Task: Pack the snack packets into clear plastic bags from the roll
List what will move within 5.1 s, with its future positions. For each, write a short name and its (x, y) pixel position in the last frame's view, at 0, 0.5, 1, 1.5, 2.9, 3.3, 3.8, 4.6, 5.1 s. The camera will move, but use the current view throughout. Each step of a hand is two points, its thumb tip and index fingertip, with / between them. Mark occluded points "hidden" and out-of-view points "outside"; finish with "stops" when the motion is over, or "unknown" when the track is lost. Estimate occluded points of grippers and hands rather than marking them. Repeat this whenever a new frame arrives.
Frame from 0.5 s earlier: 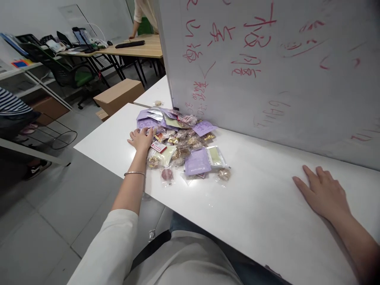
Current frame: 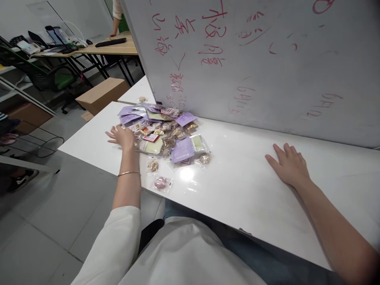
pink round snack in clear wrapper: (161, 183) (162, 183) hidden hidden hidden hidden hidden (229, 175) (239, 169)
tan round snack in clear wrapper: (204, 159) (204, 159) (218, 158) (247, 182) (261, 190) (262, 194) (261, 192) (264, 189) (268, 185)
clear plastic bag: (220, 180) (220, 180) (220, 180) (220, 180) (220, 180) (243, 182) (247, 179) (249, 183) (257, 180)
left hand: (127, 129)/(123, 124) (170, 186)/(170, 167) (177, 175)/(179, 175) (205, 180)/(211, 180) (258, 207)/(271, 197) (259, 176)/(269, 185) (247, 198)/(265, 188) (231, 176)/(232, 177) (236, 160)/(229, 165)
right hand: (267, 155)/(274, 146) (238, 154)/(240, 146) (222, 163)/(217, 158) (256, 191)/(246, 177) (288, 239)/(272, 228) (270, 183)/(265, 188) (275, 185)/(270, 185) (300, 206)/(281, 196) (306, 201)/(315, 208)

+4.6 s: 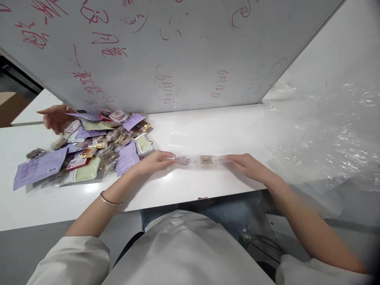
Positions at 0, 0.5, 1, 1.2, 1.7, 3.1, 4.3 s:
pink round snack in clear wrapper: (183, 161) (188, 152) (189, 161) (187, 161) (185, 152) (187, 146) (182, 128)
tan round snack in clear wrapper: (205, 160) (208, 155) (207, 160) (207, 160) (203, 153) (200, 145) (196, 125)
clear plastic bag: (198, 160) (202, 155) (207, 161) (205, 161) (204, 154) (196, 145) (190, 129)
left hand: (177, 162)/(180, 161) (178, 147)/(175, 153) (183, 180)/(193, 162) (180, 166)/(184, 161) (178, 156)/(181, 146) (175, 142)/(179, 135) (179, 133)/(179, 120)
right hand: (228, 161)/(218, 159) (233, 155)/(239, 158) (236, 170)/(224, 156) (239, 165)/(229, 156) (229, 152)/(229, 140) (217, 139)/(213, 131) (197, 124)/(193, 119)

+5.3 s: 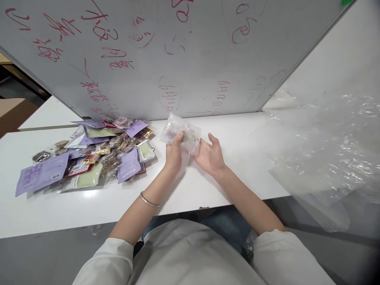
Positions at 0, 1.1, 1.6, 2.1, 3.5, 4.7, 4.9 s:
clear plastic bag: (182, 134) (279, 100) hidden hidden hidden hidden hidden
clear plastic bag: hidden hidden hidden outside (192, 158) (187, 155) (187, 155)
purple snack packet: (129, 165) (129, 165) (129, 165) (129, 165) (132, 161) (197, 169) (197, 169)
green and white snack packet: (145, 151) (145, 151) (145, 151) (145, 151) (145, 151) (145, 150) (159, 144)
left hand: (182, 133)/(184, 131) (195, 139)/(196, 138) (196, 138)/(200, 140) (200, 142)/(203, 144) (145, 180)/(142, 167) (139, 161)/(139, 147) (148, 160)/(152, 141)
right hand: (199, 136)/(186, 132) (278, 91)/(278, 93) (274, 108)/(286, 100) (368, 60)/(351, 58) (196, 143)/(195, 131) (206, 181)/(199, 179) (210, 173)/(201, 171)

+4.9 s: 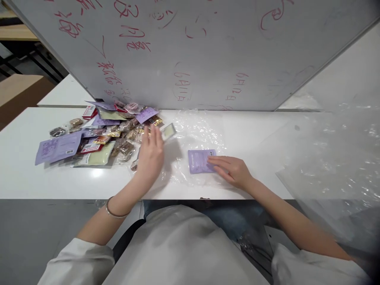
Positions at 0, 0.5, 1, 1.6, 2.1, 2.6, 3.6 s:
purple snack packet: (202, 161) (209, 171) hidden hidden hidden (199, 157) (200, 157)
green and white snack packet: (167, 131) (201, 154) (203, 157) (197, 159) (199, 158) hidden hidden
left hand: (156, 146)/(162, 127) (217, 175)/(210, 160) (201, 170)/(200, 171) (184, 162)/(184, 167) (188, 180)/(199, 162) (192, 158)/(193, 161) (185, 161)/(195, 152)
right hand: (215, 166)/(206, 163) (221, 181)/(212, 168) (214, 160)/(217, 169) (213, 159)/(207, 162) (213, 163)/(204, 161) (213, 155)/(207, 157) (211, 169)/(203, 157)

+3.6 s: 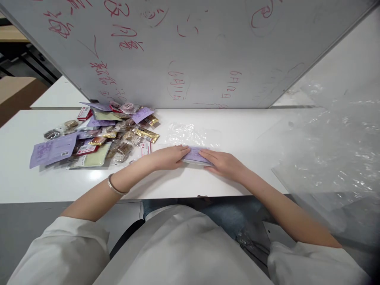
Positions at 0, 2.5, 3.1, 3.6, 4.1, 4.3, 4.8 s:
large clear plastic bag: hidden hidden (223, 146) (218, 159) (178, 146) (183, 138) (207, 156)
left hand: (182, 160)/(191, 151) (199, 148)/(199, 140) (172, 143)/(176, 128) (155, 143)/(160, 139) (126, 134)/(123, 138) (131, 147)/(130, 147) (158, 183)/(171, 175)

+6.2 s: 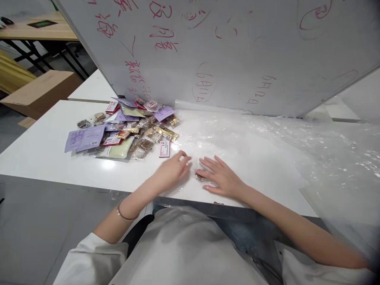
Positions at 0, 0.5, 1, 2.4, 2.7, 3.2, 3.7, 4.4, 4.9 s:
large clear plastic bag: (217, 154) (217, 154) (217, 154) (217, 154) (210, 156) (209, 159) (209, 157) (211, 154) (213, 158)
brown round snack in clear wrapper: (201, 174) (207, 166) hidden (234, 168) (237, 157) (222, 169) (220, 169) (226, 167) (229, 166)
dark brown snacks in clear wrapping: (142, 147) (147, 135) (203, 168) (218, 165) (213, 173) (209, 177) (206, 174) (216, 169) (210, 160)
left hand: (187, 165)/(190, 156) (149, 143)/(153, 135) (195, 167)/(196, 161) (217, 172)/(219, 160) (210, 163)/(213, 160) (199, 174)/(207, 164) (173, 163)/(186, 151) (192, 174)/(210, 165) (185, 155)/(183, 159)
right hand: (206, 185)/(197, 169) (209, 173)/(200, 164) (207, 173)/(201, 161) (240, 189)/(230, 187) (233, 161)/(233, 166) (225, 163)/(224, 165) (227, 159)/(232, 163) (228, 181)/(218, 162) (241, 164)/(238, 169)

